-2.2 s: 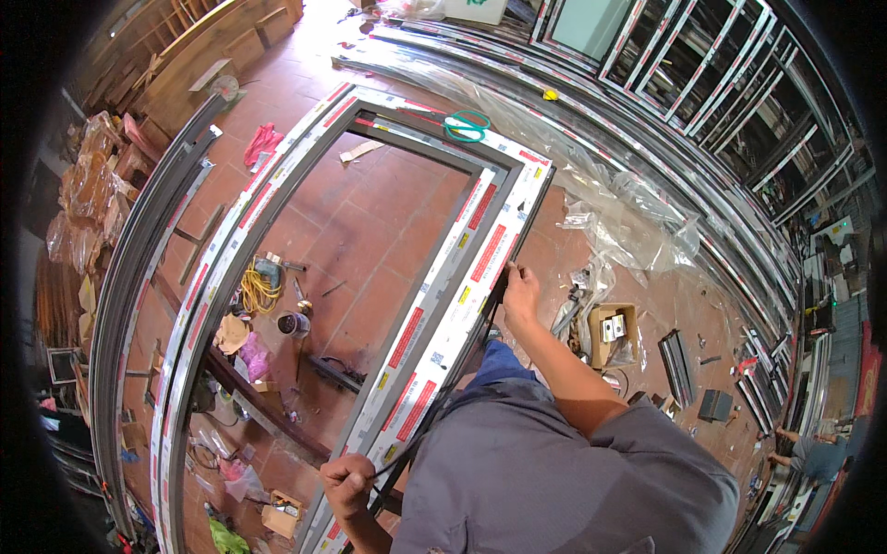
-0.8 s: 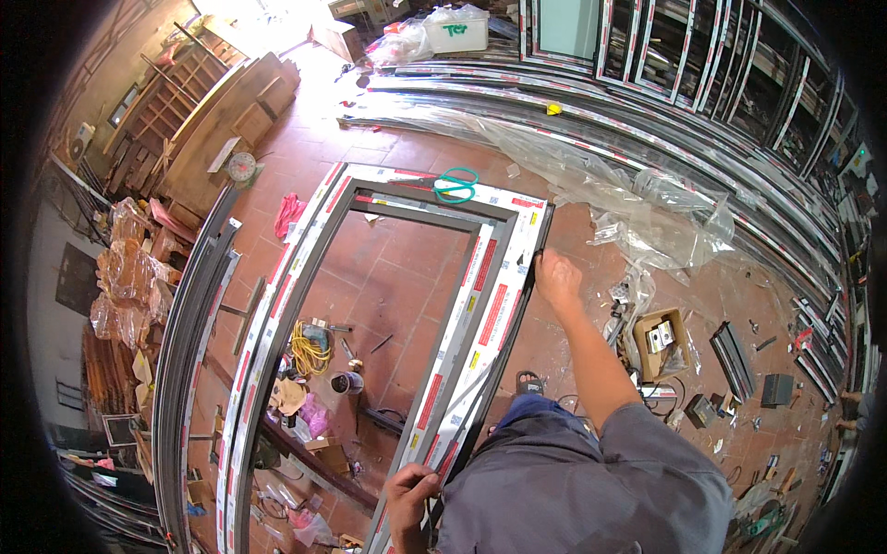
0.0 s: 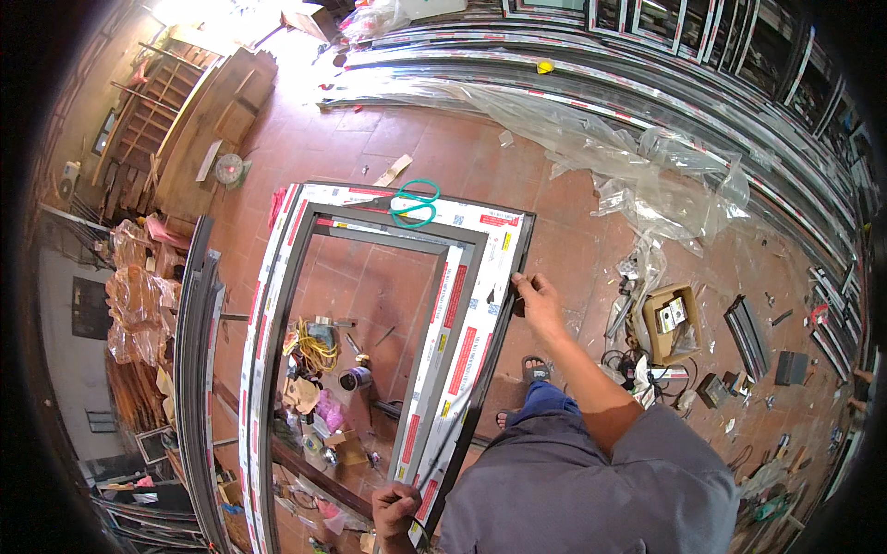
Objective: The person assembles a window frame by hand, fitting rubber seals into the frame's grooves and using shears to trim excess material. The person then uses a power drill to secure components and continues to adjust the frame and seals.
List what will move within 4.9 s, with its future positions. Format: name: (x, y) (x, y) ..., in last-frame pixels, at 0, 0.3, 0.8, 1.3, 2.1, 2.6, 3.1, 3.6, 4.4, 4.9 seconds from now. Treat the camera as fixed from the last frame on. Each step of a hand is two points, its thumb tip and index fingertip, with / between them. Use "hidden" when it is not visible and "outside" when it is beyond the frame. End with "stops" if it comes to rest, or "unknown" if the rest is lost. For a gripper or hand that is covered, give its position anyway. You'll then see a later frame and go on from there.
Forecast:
black rubber seal strip: (446, 440) (475, 406) (476, 406) (477, 407) (476, 402) (481, 393) (484, 380) (492, 357) (495, 370) (490, 365)
left hand: (406, 501)/(409, 503) (430, 497)/(433, 497) (442, 491)/(445, 492) (454, 483)/(447, 477) (450, 475)/(444, 470) (453, 470)/(445, 470) (452, 462)/(444, 465) (461, 447)/(454, 448) stops
right hand: (519, 273)/(518, 289) (515, 279)/(515, 299) (517, 270)/(516, 287) (510, 291)/(507, 303) (513, 275)/(511, 286) (516, 269)/(526, 273) (517, 266)/(528, 269) (526, 233)/(536, 237) (525, 254)/(521, 269) (525, 245)/(519, 257)

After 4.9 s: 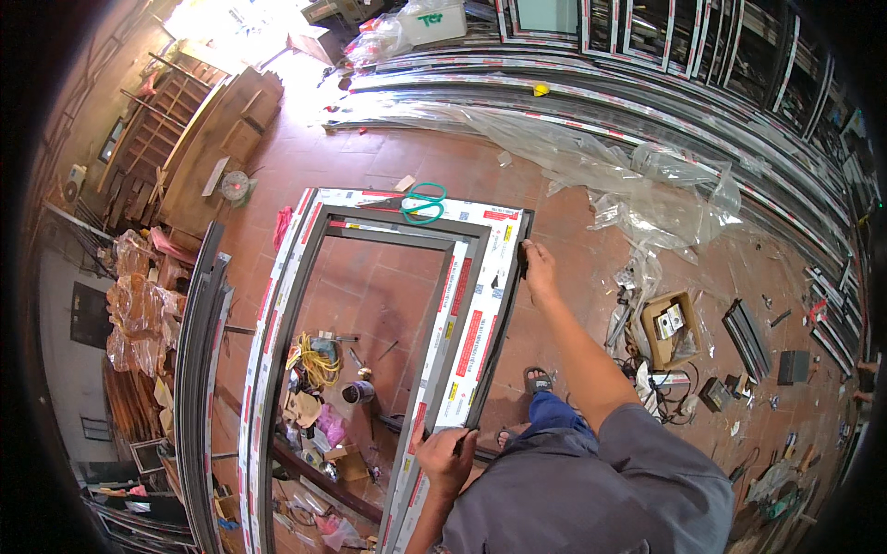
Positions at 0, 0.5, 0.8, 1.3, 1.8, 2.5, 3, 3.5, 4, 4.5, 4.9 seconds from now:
black rubber seal strip: (496, 353) (500, 349) (501, 346) (492, 387) (489, 397) (492, 394) (482, 408) (479, 424) (475, 441) (472, 450) (470, 451)
left hand: (473, 434)/(467, 434) (475, 432)/(468, 432) (474, 435)/(467, 431) (453, 493)/(449, 490) (457, 489)/(450, 488) (464, 484)/(458, 483) stops
right hand: (526, 243)/(521, 255) (530, 234)/(525, 242) (535, 225)/(526, 233) (535, 229)/(525, 234) (529, 264)/(521, 273) (525, 286)/(520, 294) (513, 321)/(505, 328) (497, 365)/(497, 375) (497, 391)/(500, 401) (491, 408)/(486, 409) (490, 420)/(485, 419)

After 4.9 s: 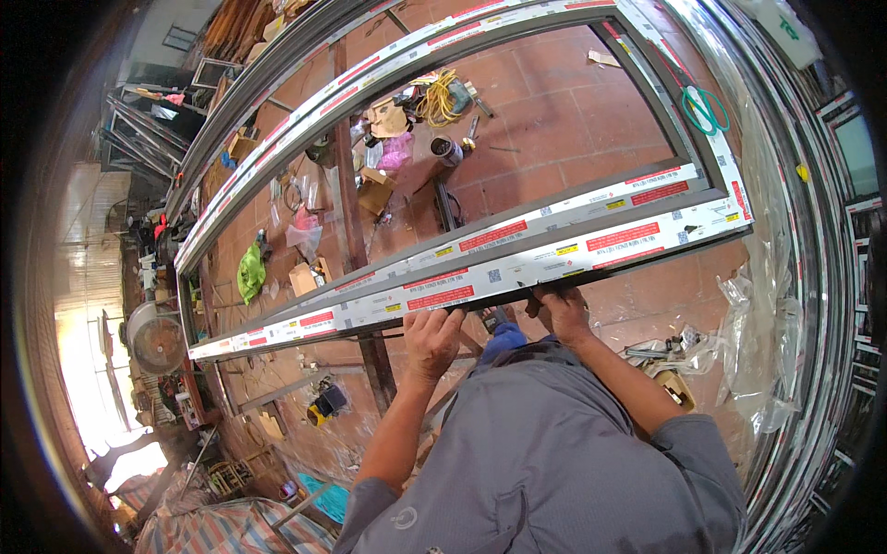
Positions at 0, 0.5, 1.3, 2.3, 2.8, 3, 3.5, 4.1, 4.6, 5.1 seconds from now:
black rubber seal strip: (495, 299) (490, 306) (476, 312) (512, 299) (523, 296) (527, 293) (546, 287) (559, 281) (590, 275) (625, 260)
left hand: (459, 319)/(460, 314) (460, 324)/(463, 315) (461, 328)/(464, 316) (502, 329)/(504, 308) (520, 329)/(519, 302) (525, 331)/(523, 299) (547, 332)/(546, 295) (552, 327)/(552, 295) (580, 320)/(586, 276) (591, 301)/(603, 271)
right hand: (534, 296)/(531, 290) (517, 307)/(512, 304) (477, 321)/(479, 316) (521, 302)/(517, 294) (536, 303)/(531, 301) (533, 304)/(529, 300) (551, 293)/(544, 296) (572, 280)/(566, 286) (606, 267)/(601, 281) (667, 250)/(655, 249)

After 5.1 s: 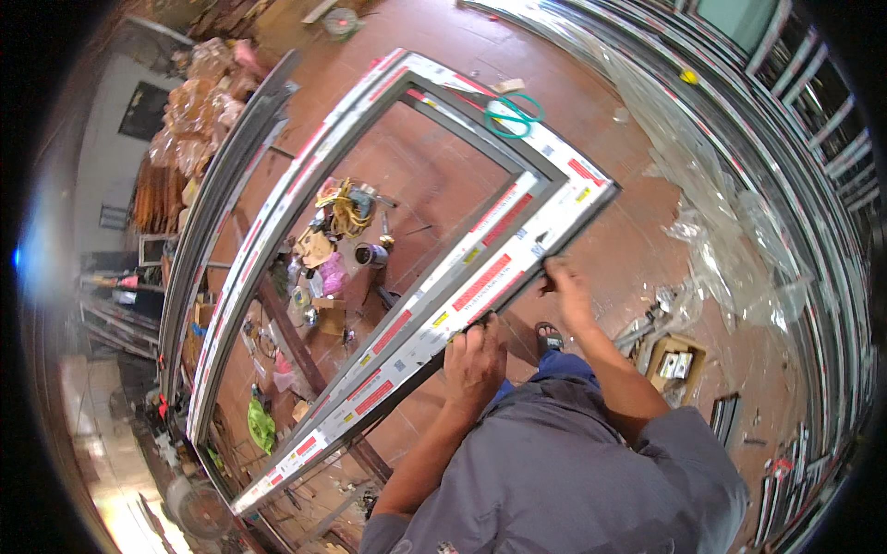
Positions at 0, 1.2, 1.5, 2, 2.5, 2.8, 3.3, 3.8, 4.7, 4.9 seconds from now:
black rubber seal strip: (516, 295) (437, 374) (299, 401) (341, 399) (380, 441) (386, 486) (385, 467) (383, 553) outside outside
left hand: (500, 346)/(494, 317) (390, 437)/(379, 439) (226, 440)/(210, 439) (266, 438)/(262, 438) (392, 451)/(390, 452) (404, 454)/(402, 459) (412, 477)/(409, 477) outside outside outside
right hand: (553, 262)/(544, 266) (509, 320)/(506, 342) (505, 321)/(439, 331) (577, 255)/(550, 270) (509, 74)/(520, 45) (435, 87)/(437, 54) (383, 257)/(366, 222) (371, 527)/(385, 527) (314, 545)/(322, 543) (294, 543)/(299, 542)

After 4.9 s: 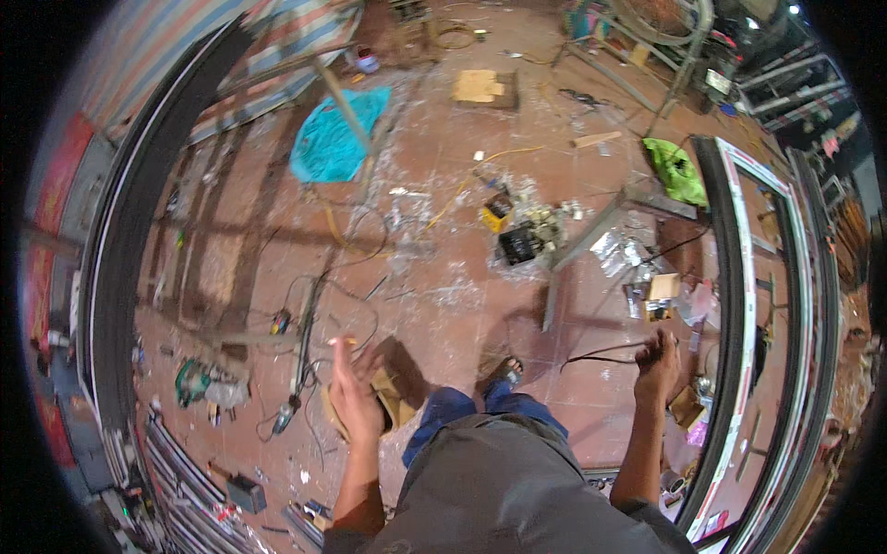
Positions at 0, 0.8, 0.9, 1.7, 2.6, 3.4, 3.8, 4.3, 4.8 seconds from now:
black rubber seal strip: (589, 356) (624, 195) (602, 184) (642, 161) (659, 45) (700, 145) (699, 142) (695, 172) (664, 214)
left hand: (351, 379)/(347, 351) (345, 176)/(345, 182) (348, 167)/(349, 173) (485, 78)/(483, 81) (583, 7)/(583, 7) (680, 117)/(676, 111) (685, 127)/(680, 126) (685, 179)/(683, 178) (685, 219)/(696, 223)
right hand: (672, 334)/(661, 333) (649, 216)/(662, 221) (644, 213)/(657, 217) (646, 179)/(651, 189) (673, 66)/(668, 67) (704, 109)/(703, 113) (721, 148)/(726, 155) (753, 178)/(750, 196) (757, 198)/(756, 214)

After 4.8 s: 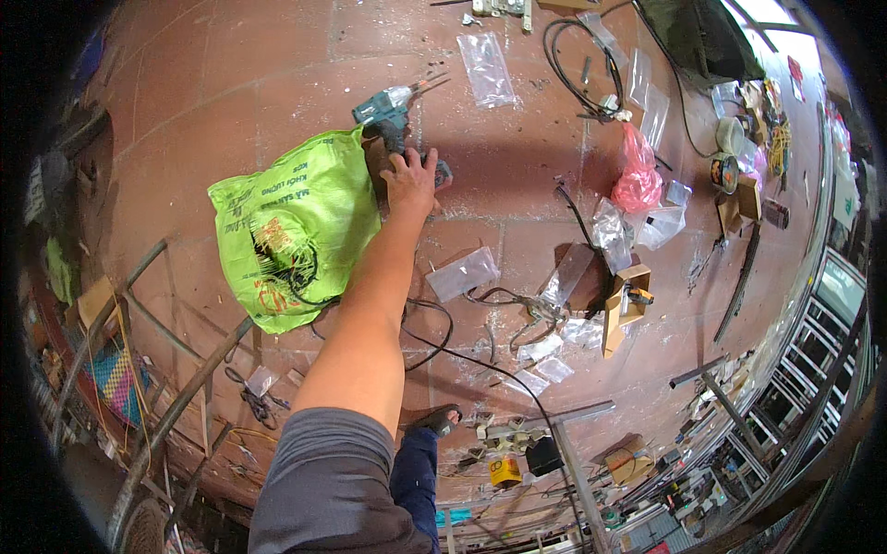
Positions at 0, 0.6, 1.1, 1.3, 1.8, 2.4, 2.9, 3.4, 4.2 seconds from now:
black rubber seal strip: (499, 371) (544, 480) outside outside outside outside outside outside outside
teal cordless drill: (398, 127) (439, 495) outside outside outside outside outside outside outside
left hand: (431, 202)/(429, 152) (418, 527)/(431, 463) outside outside outside outside outside outside outside

